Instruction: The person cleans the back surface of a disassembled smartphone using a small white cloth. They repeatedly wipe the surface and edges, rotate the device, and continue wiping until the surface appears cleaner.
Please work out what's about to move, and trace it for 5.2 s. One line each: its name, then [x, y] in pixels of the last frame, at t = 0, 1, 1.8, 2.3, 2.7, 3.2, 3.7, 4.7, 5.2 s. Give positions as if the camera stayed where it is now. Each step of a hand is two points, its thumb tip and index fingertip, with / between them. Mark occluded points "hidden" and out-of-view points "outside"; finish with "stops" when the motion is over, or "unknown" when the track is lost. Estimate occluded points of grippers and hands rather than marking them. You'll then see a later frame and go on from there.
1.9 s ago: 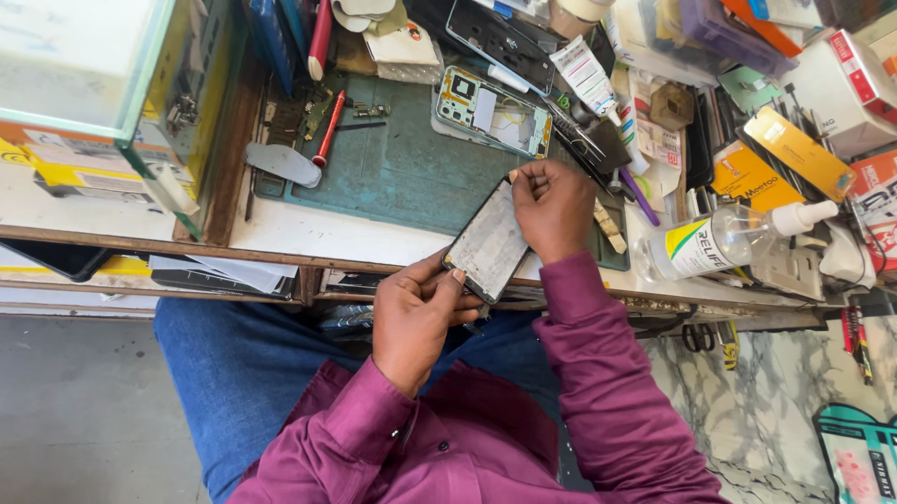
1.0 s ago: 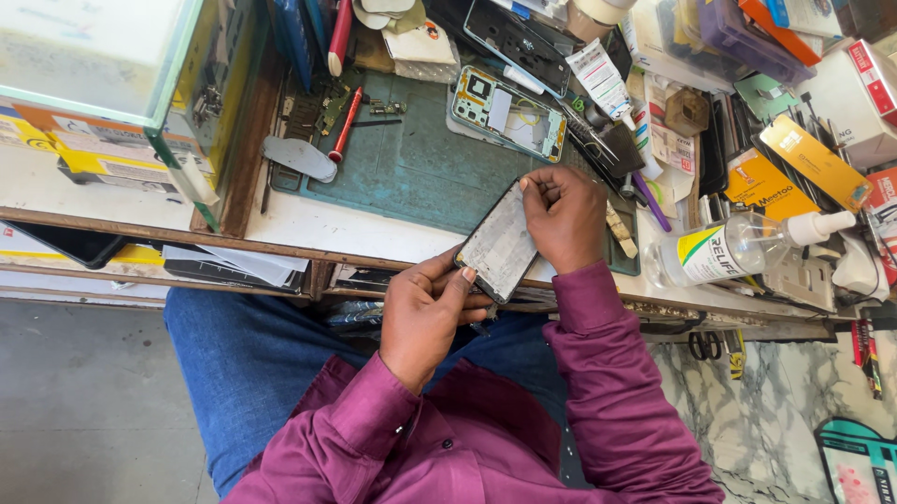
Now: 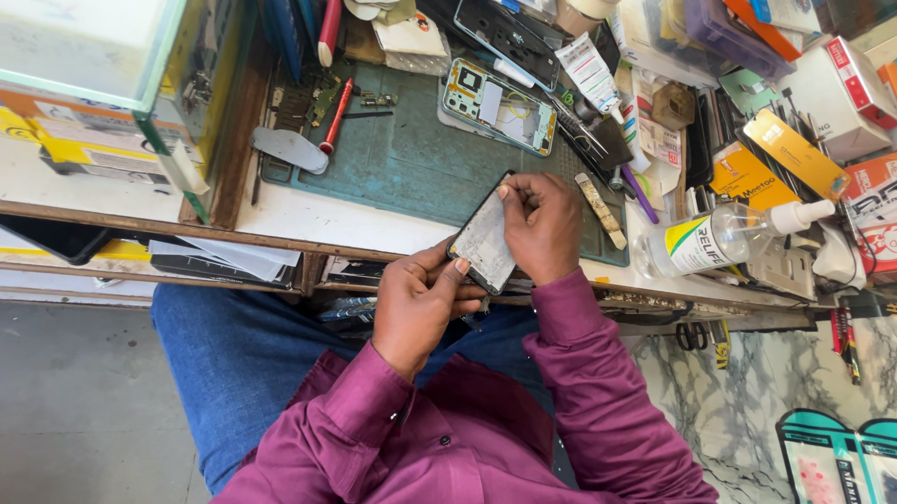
black-edged smartphone frame with grey plate: [495, 237] [492, 229] [493, 227] [494, 224] [497, 221] [498, 221] [494, 233] [504, 235] [505, 286]
left hand: [464, 261]/[471, 238] [461, 260]/[473, 242] [459, 260]/[472, 245] [461, 260]/[472, 242] [461, 259]/[471, 239] [463, 257]/[475, 239] [464, 259]/[475, 240] [462, 267]/[466, 242] [454, 288]/[492, 269]
right hand: [503, 190]/[508, 188] [472, 223]/[476, 221] [466, 248]/[468, 245] [467, 243]/[473, 236] [460, 242]/[467, 236] [462, 236]/[468, 234] [491, 199]/[498, 199] [555, 191]/[562, 189] [541, 228]/[543, 219]

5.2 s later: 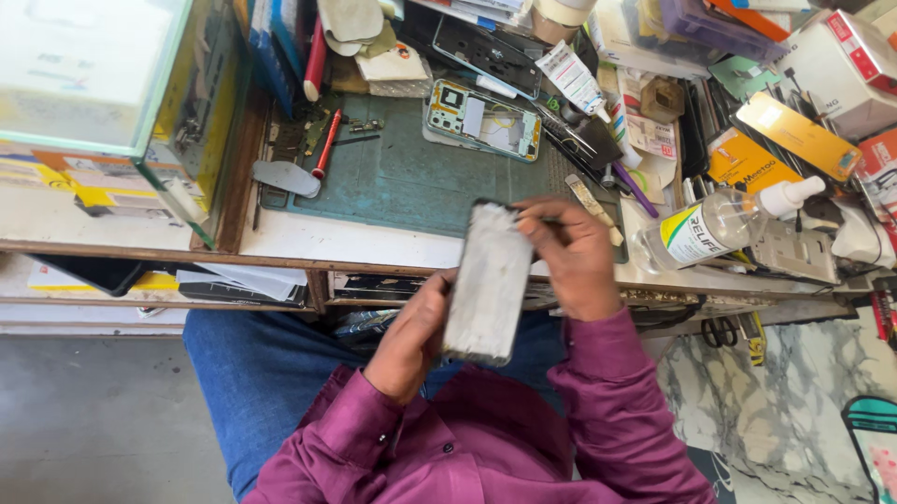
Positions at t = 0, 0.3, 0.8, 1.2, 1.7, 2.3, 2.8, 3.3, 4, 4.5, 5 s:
black-edged smartphone frame with grey plate: [489, 283] [464, 309] [464, 324] [466, 322] [463, 321] [467, 320] stops
left hand: [434, 287]/[477, 269] [375, 272]/[487, 268] [354, 274]/[469, 260] [386, 271]/[477, 266] [393, 269]/[467, 262] [395, 268]/[470, 260] [395, 271]/[470, 260] [395, 273]/[471, 261] [398, 276]/[465, 269] [394, 282]/[457, 271] [395, 287]/[452, 275]
right hand: [521, 226]/[522, 217] [484, 251]/[483, 245] [486, 257]/[480, 251] [441, 291]/[443, 278] [422, 295]/[427, 284] [425, 285]/[432, 275] [432, 279]/[440, 275] [432, 284]/[439, 276] [443, 268]/[455, 268] [452, 259]/[461, 258] [460, 252]/[474, 261]

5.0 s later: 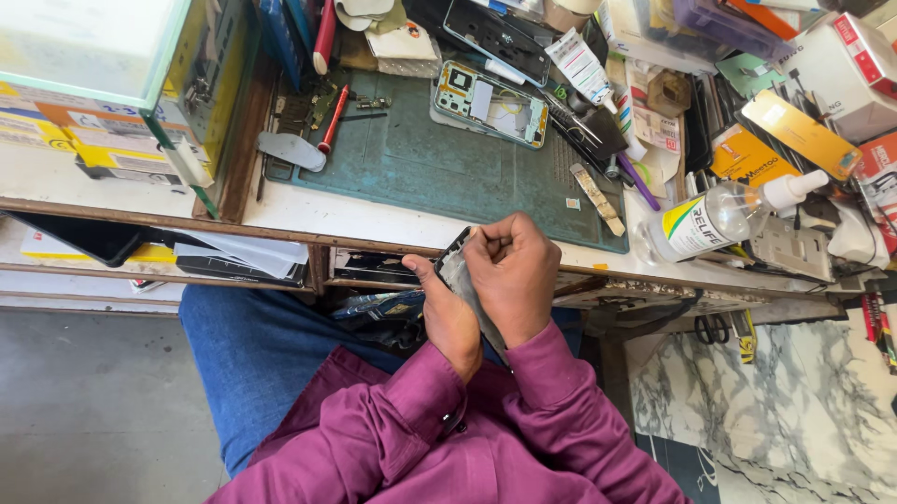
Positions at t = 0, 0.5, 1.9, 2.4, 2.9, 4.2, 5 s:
small thin metal blade: hidden hidden [508, 239] [527, 232] [512, 228] hidden hidden
left hand: [405, 265]/[460, 258] [413, 260]/[460, 262] [398, 255]/[477, 243] [397, 258]/[471, 241] [401, 250]/[490, 247] [414, 259]/[474, 256] [420, 258]/[475, 243]
right hand: [473, 230]/[487, 240] [472, 235]/[481, 236] [495, 249]/[497, 220] [514, 239]/[513, 221] [522, 236]/[517, 223] [484, 237]/[487, 230] [475, 236]/[479, 235]

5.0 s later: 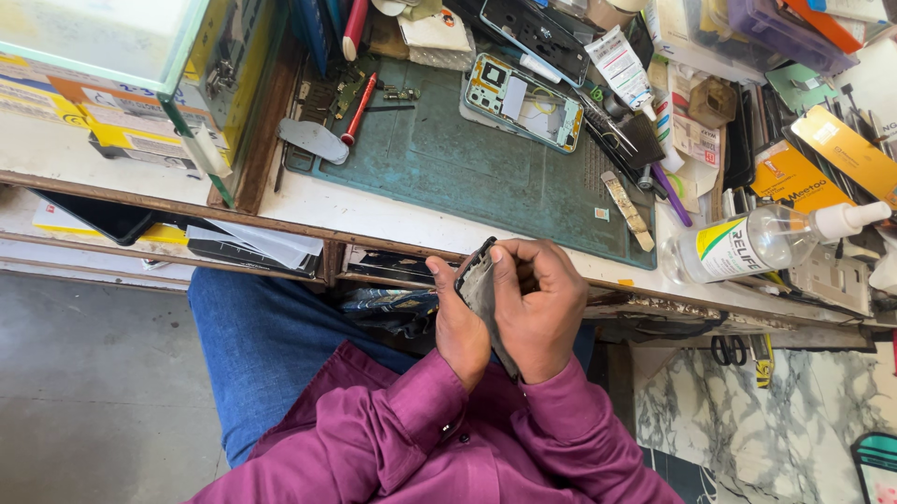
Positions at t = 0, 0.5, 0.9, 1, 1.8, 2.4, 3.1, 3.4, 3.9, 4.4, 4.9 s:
left hand: [434, 266]/[493, 251] [439, 272]/[458, 257] [446, 274]/[460, 256] [422, 276]/[478, 271] [420, 269]/[477, 265] [447, 271]/[445, 250] [418, 267]/[475, 264] [422, 269]/[466, 263] [420, 267]/[466, 253] [399, 264]/[487, 254] [392, 261]/[490, 251]
right hand: [497, 250]/[501, 249] [490, 256]/[498, 253] [503, 241]/[508, 244] [496, 249]/[501, 251] [492, 244]/[497, 245] [490, 244]/[498, 251] [485, 250]/[490, 250] [479, 256]/[485, 253] [462, 271]/[470, 262] [442, 302]/[448, 289] [453, 296]/[460, 288]

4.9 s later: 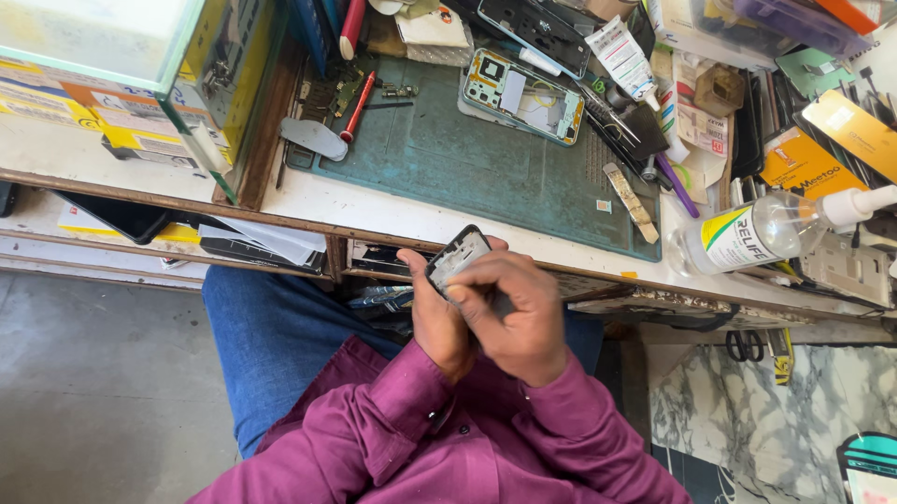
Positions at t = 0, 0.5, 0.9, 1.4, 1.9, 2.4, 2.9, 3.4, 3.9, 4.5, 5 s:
black-edged smartphone frame with grey plate: [479, 293] [477, 287] [511, 276] [498, 262] [486, 239] [485, 237] stops
left hand: [397, 255]/[494, 244] [376, 247]/[477, 228] [425, 253]/[486, 209] [489, 291]/[506, 240] [491, 296]/[494, 275] [491, 292]/[500, 269] [489, 288]/[498, 263] [488, 284]/[497, 267] [488, 282]/[498, 259] stops
right hand: [455, 287]/[461, 279] [568, 268]/[571, 259] [581, 243]/[580, 241] [574, 173]/[578, 164] [457, 278]/[451, 263] [444, 279]/[445, 267] [444, 277]/[450, 265] [441, 281]/[444, 269] [441, 259]/[448, 250] [442, 276]/[450, 267] [445, 271]/[452, 263]

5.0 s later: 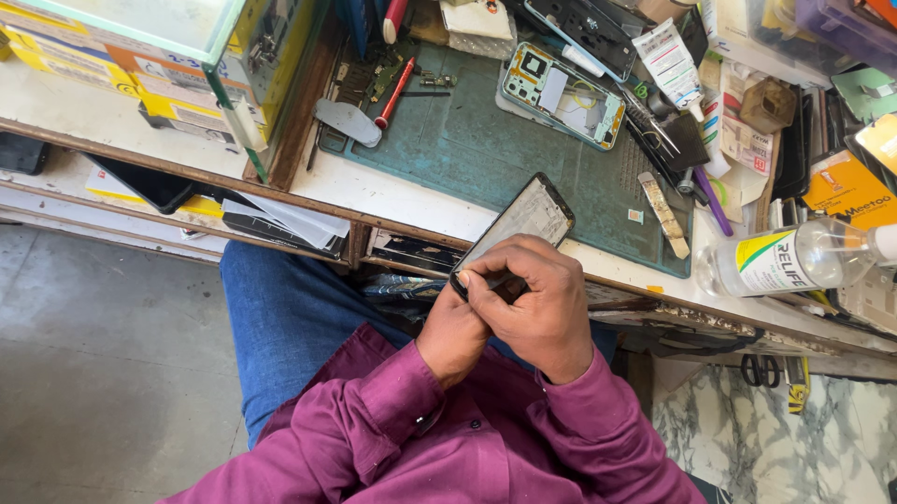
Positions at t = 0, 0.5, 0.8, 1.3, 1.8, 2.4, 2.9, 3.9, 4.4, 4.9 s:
right hand: [469, 276]/[477, 268] [474, 265]/[484, 259] [492, 239]/[498, 240] [480, 270]/[487, 264] [484, 265]/[491, 258] [499, 239]/[504, 238] [496, 235]/[505, 235] [520, 208]/[524, 211] [534, 190]/[541, 197] [540, 184]/[549, 195]

